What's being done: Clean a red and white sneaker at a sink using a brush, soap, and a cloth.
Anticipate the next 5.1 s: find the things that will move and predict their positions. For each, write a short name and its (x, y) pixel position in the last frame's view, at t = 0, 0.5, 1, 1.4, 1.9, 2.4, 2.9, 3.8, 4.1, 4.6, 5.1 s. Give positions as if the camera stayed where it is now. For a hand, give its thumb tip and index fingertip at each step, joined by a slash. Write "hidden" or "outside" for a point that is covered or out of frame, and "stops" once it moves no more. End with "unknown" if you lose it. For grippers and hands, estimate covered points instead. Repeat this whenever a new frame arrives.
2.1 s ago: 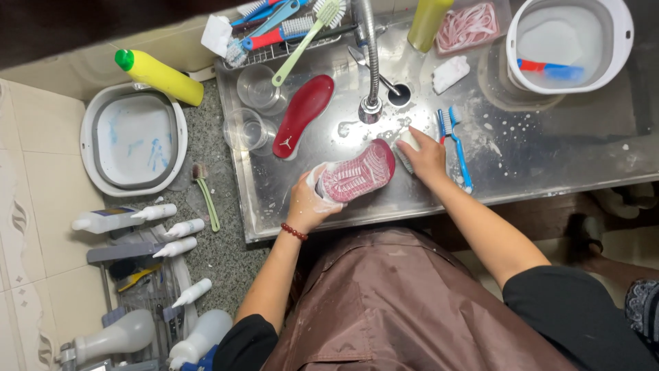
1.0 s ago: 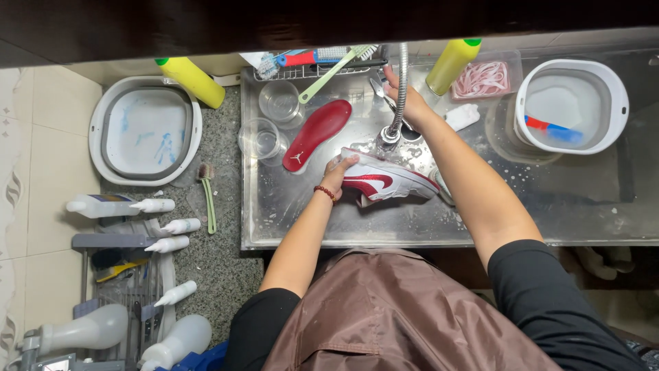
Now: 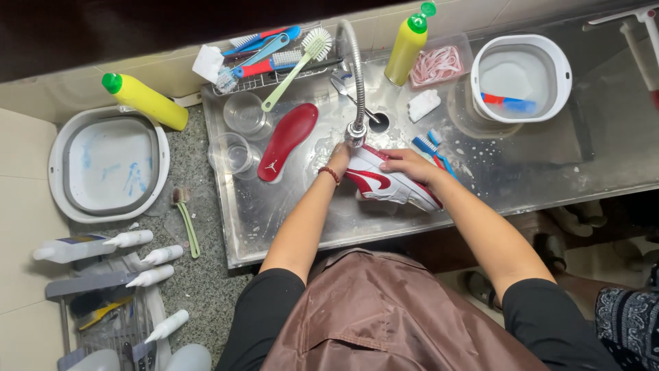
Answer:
red and white sneaker: (391, 180) (393, 166) (389, 170) (344, 157) (342, 162) (344, 166) (344, 152) (397, 124) (366, 145) (329, 161) (319, 171)
left hand: (352, 138)/(353, 148) (375, 143)/(367, 133) (371, 138)/(369, 132) (314, 134)/(317, 126) (311, 157)/(308, 142) (332, 193)/(314, 174) (337, 182)/(326, 170) (354, 145)/(376, 148) (333, 162)/(321, 156) (318, 189)/(290, 175) (286, 193)/(272, 178)
right hand: (382, 166)/(376, 155) (373, 173)/(390, 143) (367, 173)/(392, 145) (367, 151)/(371, 140) (385, 125)/(382, 142) (375, 120)/(371, 119) (356, 142)/(370, 129) (416, 120)/(428, 108) (393, 134)/(385, 134) (372, 117)/(368, 129) (371, 128)/(359, 137)

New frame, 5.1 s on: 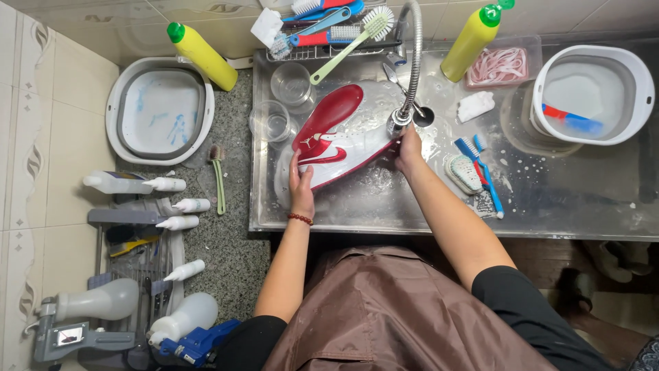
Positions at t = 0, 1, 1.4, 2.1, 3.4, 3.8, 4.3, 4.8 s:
red and white sneaker: (348, 150) (359, 159) (392, 146) (444, 154) (447, 152) (410, 150) (360, 148) (355, 153)
left hand: (311, 166)/(300, 148) (302, 160)/(305, 146) (326, 134)/(347, 128) (395, 118)/(399, 109) (395, 109)/(406, 106) (369, 123)/(374, 113) (319, 137)/(323, 127) (306, 153)/(319, 138)
right hand: (410, 117)/(397, 123) (408, 126)/(387, 130) (445, 128)/(433, 125) (504, 157)/(489, 155) (499, 167)/(509, 156) (461, 157)/(463, 144) (413, 119)/(399, 126) (423, 121)/(405, 120)

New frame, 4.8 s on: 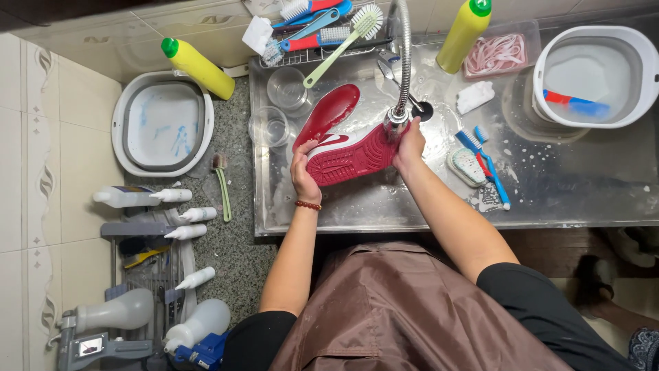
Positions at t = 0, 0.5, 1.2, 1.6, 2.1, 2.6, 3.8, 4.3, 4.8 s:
red and white sneaker: (352, 155) (373, 155) (429, 145) (463, 144) (463, 150) (403, 101) (305, 126) (334, 136) (330, 145)
left hand: (302, 158)/(314, 143) (331, 159)/(336, 148) (375, 126)/(383, 131) (416, 138)/(421, 140) (422, 170)/(416, 149) (385, 154)/(382, 124) (308, 171)/(313, 153) (339, 177)/(344, 166) (288, 165)/(262, 128)
right hand: (419, 117)/(401, 117) (433, 119)/(417, 120) (501, 126)/(485, 126) (530, 120)/(526, 110) (534, 88)/(513, 70) (406, 168)/(439, 117) (429, 68)/(421, 73) (364, 187)/(383, 140) (380, 174)/(398, 125)

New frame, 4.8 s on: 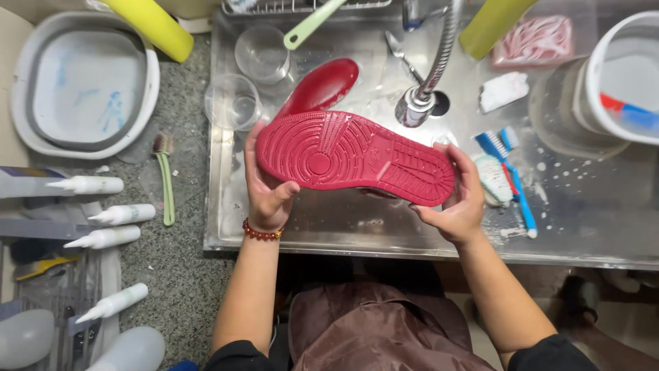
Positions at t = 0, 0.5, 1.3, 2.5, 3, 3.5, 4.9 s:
red and white sneaker: (355, 160) (364, 160) (353, 169) (346, 186) (353, 171) (336, 165) (349, 181)
yellow detergent bottle with green flip cap: (494, 23) (494, 23) (494, 23) (494, 23) (528, 8) (492, 134) (460, 176)
left hand: (296, 187)/(262, 120) (329, 204)/(291, 130) (298, 166)/(288, 146) (337, 192)/(326, 163) (417, 206)/(429, 190) (396, 188)/(409, 171) (325, 177)/(312, 178)
right hand: (413, 206)/(448, 145) (417, 197)/(441, 143) (396, 204)/(421, 161) (524, 57)/(573, 21) (541, 11)/outside (505, 149)/(519, 134) (441, 180)/(466, 167)

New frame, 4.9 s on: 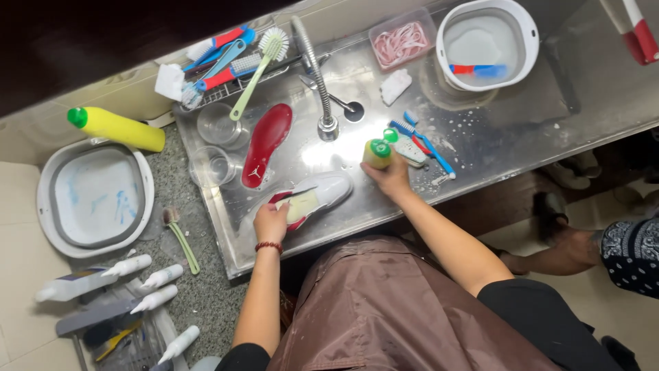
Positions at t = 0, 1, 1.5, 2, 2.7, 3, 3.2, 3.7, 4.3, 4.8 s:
red and white sneaker: (309, 200) (300, 201) (295, 204) (262, 217) stops
yellow detergent bottle with green flip cap: (378, 157) (375, 158) (375, 158) (371, 154) (279, 138) (272, 139) (267, 137) (269, 139) stops
white cleaning cloth: (395, 87) (411, 91) (413, 102) (406, 141) (374, 116) (320, 69) (311, 63) hidden hidden (332, 146)
chrome faucet lever: (306, 66) (306, 66) (306, 66) (306, 66) (306, 66) (306, 66) (306, 66) (288, 71) hidden hidden
left hand: (286, 205)/(278, 210) (281, 217)/(272, 216) (272, 213)/(257, 210) (381, 170)/(371, 144) (293, 146)/(273, 136) (287, 146)/(263, 137) (282, 144)/(256, 137) (283, 147)/(251, 135) (325, 137)/(317, 113) (330, 130)/(333, 134)
right hand: (362, 166)/(374, 149) (418, 77)/(402, 74) (409, 91)/(402, 87) (405, 128)/(397, 127) (370, 116)/(366, 114) (320, 76)/(318, 72) (311, 66)/(310, 66) (292, 63)/(296, 53) (332, 122)/(329, 120) (335, 132)/(330, 130)

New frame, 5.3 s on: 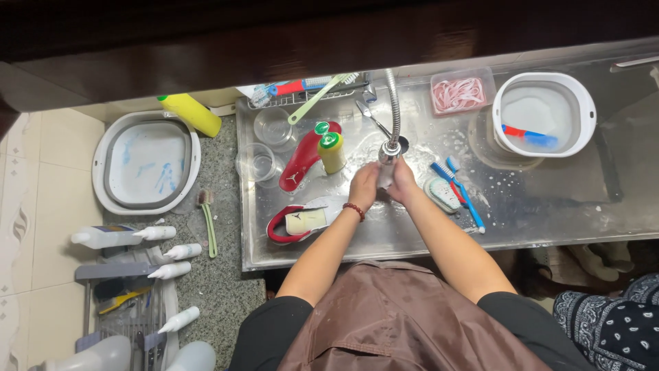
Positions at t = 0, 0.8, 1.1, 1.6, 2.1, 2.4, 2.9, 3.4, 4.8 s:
white cleaning cloth: (385, 176) (379, 176) (382, 170) (383, 175) (384, 170) (381, 176) (384, 177) (390, 177) (377, 190)
chrome faucet lever: hidden hidden hidden hidden hidden hidden (367, 97) (375, 86) (366, 94)
left hand: (375, 169)/(378, 164) (338, 168)/(315, 154) (336, 177)/(312, 167) (377, 161)/(380, 167) (358, 163)/(356, 162) (363, 122)/(360, 116) (365, 100)/(359, 94) (383, 94)/(381, 88) (374, 195)/(362, 184)
right hand: (395, 150)/(385, 155) (381, 156)/(378, 160) (392, 150)/(372, 151) (393, 158)/(386, 159) (388, 147)/(375, 143) (379, 157)/(378, 159) (387, 156)/(380, 167) (395, 152)/(381, 159) (375, 198)/(381, 186)

